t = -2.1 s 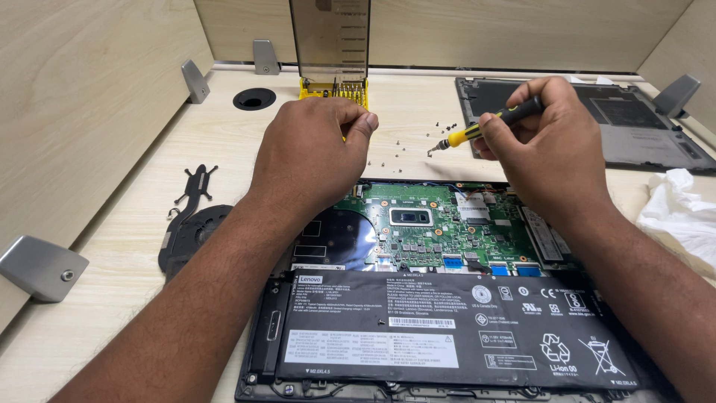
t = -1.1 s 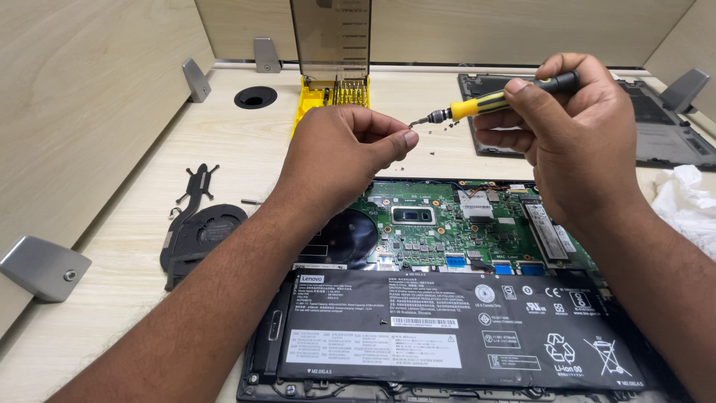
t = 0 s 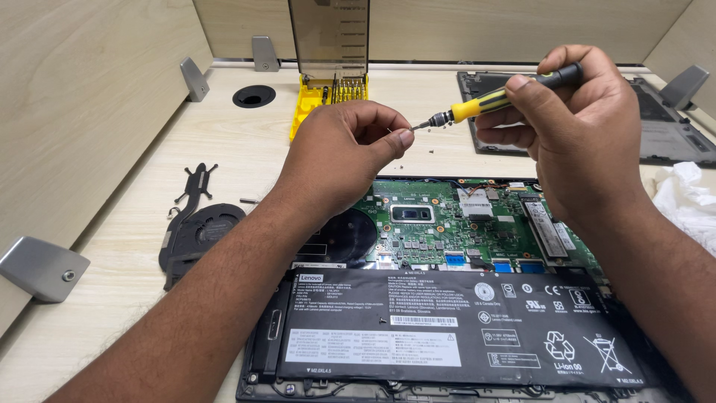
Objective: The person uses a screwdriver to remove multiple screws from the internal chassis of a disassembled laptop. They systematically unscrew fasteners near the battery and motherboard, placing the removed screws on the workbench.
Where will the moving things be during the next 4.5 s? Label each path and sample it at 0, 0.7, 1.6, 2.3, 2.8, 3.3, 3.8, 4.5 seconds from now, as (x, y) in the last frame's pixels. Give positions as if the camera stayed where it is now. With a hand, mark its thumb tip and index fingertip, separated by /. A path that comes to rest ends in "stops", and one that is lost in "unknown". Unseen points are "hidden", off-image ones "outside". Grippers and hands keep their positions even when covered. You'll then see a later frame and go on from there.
yellow and black screwdriver: (497, 100) (496, 100) (510, 87) (515, 97) (530, 129) (554, 140) (538, 161) (541, 129)
tiny screw: (412, 130) (414, 137) (436, 145) (460, 179) (485, 211) (515, 226) (501, 245) (485, 205)
left hand: (407, 138)/(402, 140) (410, 145)/(402, 146) (435, 154)/(422, 159) (410, 139)/(404, 140) (433, 160)/(425, 159) (429, 159)/(421, 159) (417, 142)/(411, 142) (416, 155)/(410, 153)
right hand: (521, 82)/(541, 64) (510, 82)/(533, 62) (527, 73)/(575, 17) (522, 83)/(561, 18) (533, 122)/(570, 60) (558, 135)/(587, 68) (546, 150)/(576, 90) (544, 125)/(586, 66)

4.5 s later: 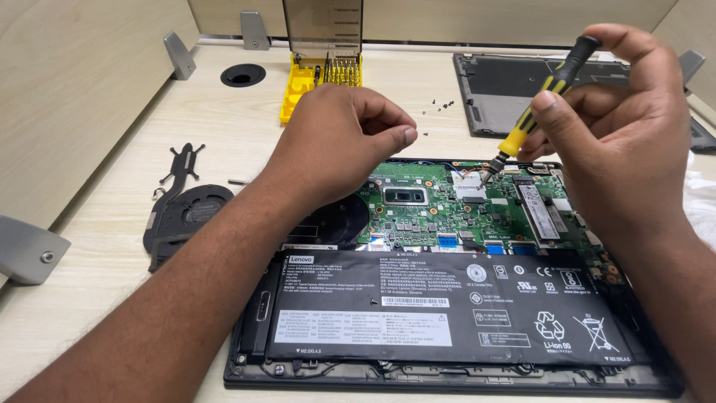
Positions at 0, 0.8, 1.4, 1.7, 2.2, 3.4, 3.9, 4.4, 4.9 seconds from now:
yellow and black screwdriver: (538, 107) (643, 163) (634, 167) (630, 169) (631, 170) (632, 170) (630, 169) (631, 170) (623, 173)
tiny screw: (480, 187) (567, 239) (559, 242) stops
left hand: (411, 135)/(404, 133) (415, 164)/(411, 159) (419, 167)/(413, 161) unknown
right hand: (542, 103)/(587, 41) (639, 156)/(703, 94) (626, 161)/(704, 96) (619, 166)/(699, 98) (617, 169)/(702, 102) (619, 174)/(701, 106) (614, 177)/(701, 106) stops

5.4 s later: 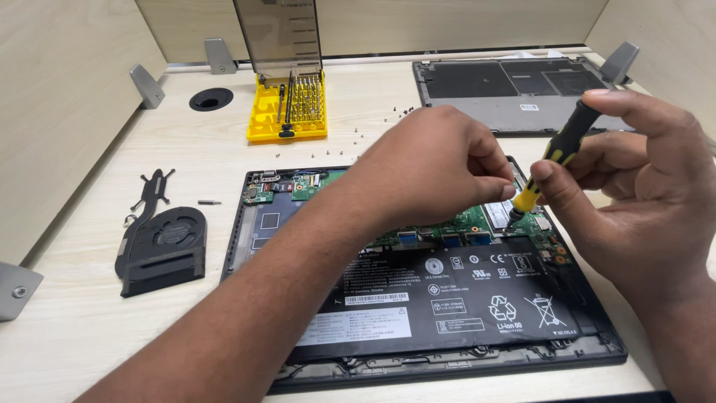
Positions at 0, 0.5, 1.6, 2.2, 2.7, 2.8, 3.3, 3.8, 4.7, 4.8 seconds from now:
left hand: (513, 193)/(500, 184) (521, 203)/(514, 193) (525, 206)/(519, 194) (527, 212)/(519, 196) (532, 200)/(540, 193) (535, 198)/(542, 195) (546, 199)/(544, 191) (536, 190)/(539, 183) (549, 196)/(538, 187) (539, 192)/(542, 192)
right hand: (539, 169)/(597, 100) (539, 167)/(601, 97) (540, 166)/(602, 99) (537, 167)/(604, 100) (546, 160)/(583, 110) (552, 155)/(586, 115) (562, 148)/(586, 118) (558, 153)/(584, 111) (587, 138)/(596, 114) (593, 134)/(593, 117)

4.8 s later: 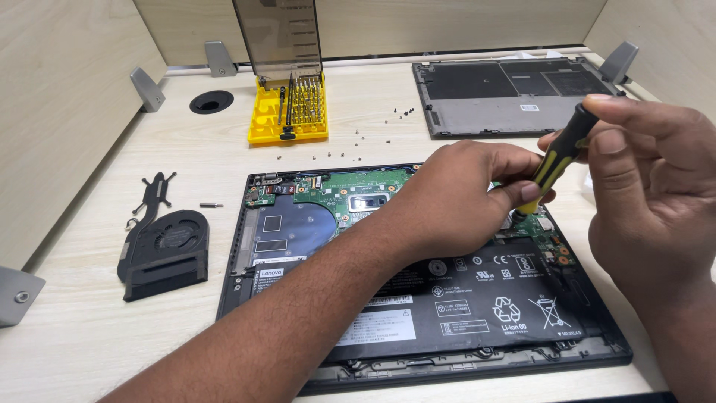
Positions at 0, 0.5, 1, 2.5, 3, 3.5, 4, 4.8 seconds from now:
left hand: (544, 193)/(547, 193) (547, 192)/(548, 190) (552, 193)/(554, 190) (555, 189)/(552, 182) (556, 198)/(538, 188) (555, 199)/(532, 187) (556, 195)/(535, 181) (550, 180)/(544, 170)

